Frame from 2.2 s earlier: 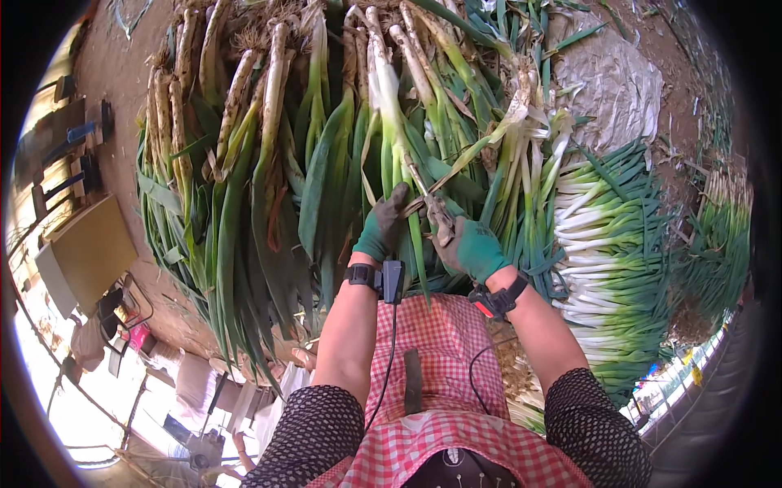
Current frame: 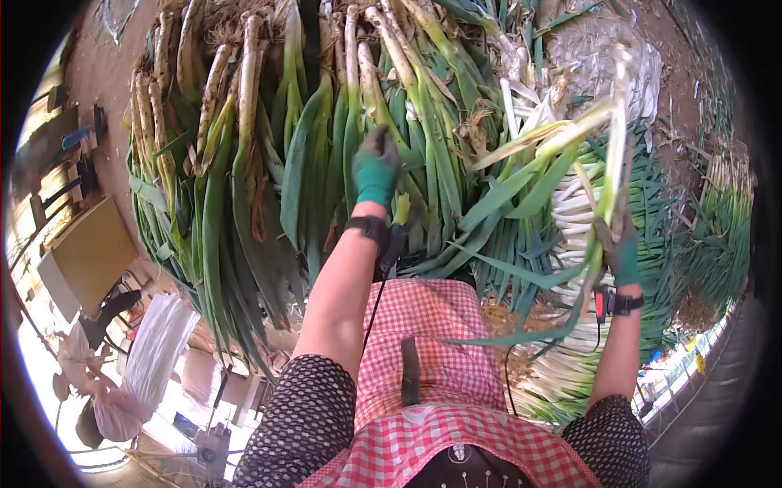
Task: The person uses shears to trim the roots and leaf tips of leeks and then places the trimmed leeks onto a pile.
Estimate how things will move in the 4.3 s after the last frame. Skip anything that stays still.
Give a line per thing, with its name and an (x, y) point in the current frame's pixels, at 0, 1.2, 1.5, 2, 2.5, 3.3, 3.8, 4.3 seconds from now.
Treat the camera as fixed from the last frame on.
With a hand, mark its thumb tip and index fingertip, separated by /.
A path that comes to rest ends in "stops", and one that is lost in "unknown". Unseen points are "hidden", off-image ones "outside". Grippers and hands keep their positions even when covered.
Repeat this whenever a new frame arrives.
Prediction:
metal shears: (623, 195) (392, 195) (339, 150) (349, 196) (346, 163) (491, 190) (431, 205) (424, 219)
leek: (607, 201) (508, 146) (508, 146) (508, 146) (508, 146) hidden hidden hidden
leek: (423, 110) (343, 159) (331, 162) (327, 184) (371, 187) (522, 148) stops
leek: (441, 100) (441, 100) (441, 100) (441, 100) (441, 100) (423, 139) (398, 144) (391, 160)
left hand: (388, 137)/(382, 128) (373, 176)/(380, 173) (363, 194)/(371, 188) (325, 204)/(361, 197) (392, 228)/(390, 210) (438, 170)/(423, 163) (398, 180)/(401, 172) (390, 199)/(391, 180)
right hand: (587, 214)/(605, 190) (414, 218)/(429, 212) (351, 171)/(371, 164) (353, 205)/(372, 192) (342, 188)/(357, 166) (483, 209)/(499, 201) (430, 236)/(451, 232) (426, 250)/(438, 242)

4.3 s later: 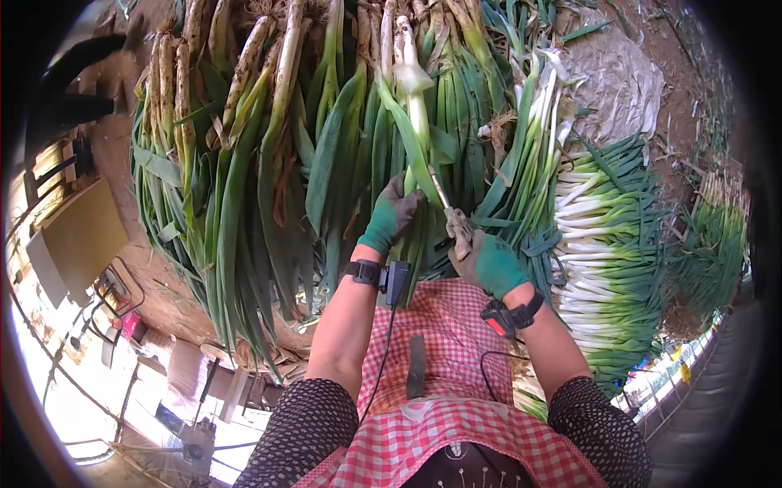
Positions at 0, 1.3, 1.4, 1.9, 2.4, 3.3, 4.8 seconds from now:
metal shears: (448, 212) (528, 186) (573, 198) (556, 217) (535, 209) (508, 9) (439, 199)
leek: (422, 152) (522, 203) (559, 218) (551, 224) (532, 210) hidden (529, 209)
leek: hidden hidden hidden (505, 152) (466, 186) (449, 159) (422, 170)
left hand: (419, 190)/(418, 172) (503, 258)/(505, 240) (507, 230)/(508, 216) (501, 136)/(489, 119) (465, 175)/(456, 171) (466, 162)/(462, 135) (425, 199)/(425, 201)
right hand: (450, 243)/(461, 235) (508, 206)/(520, 190) (546, 214)/(558, 201) (541, 225)/(549, 213) (524, 210)/(532, 197) (458, 105)/(462, 39) (438, 237)/(454, 234)

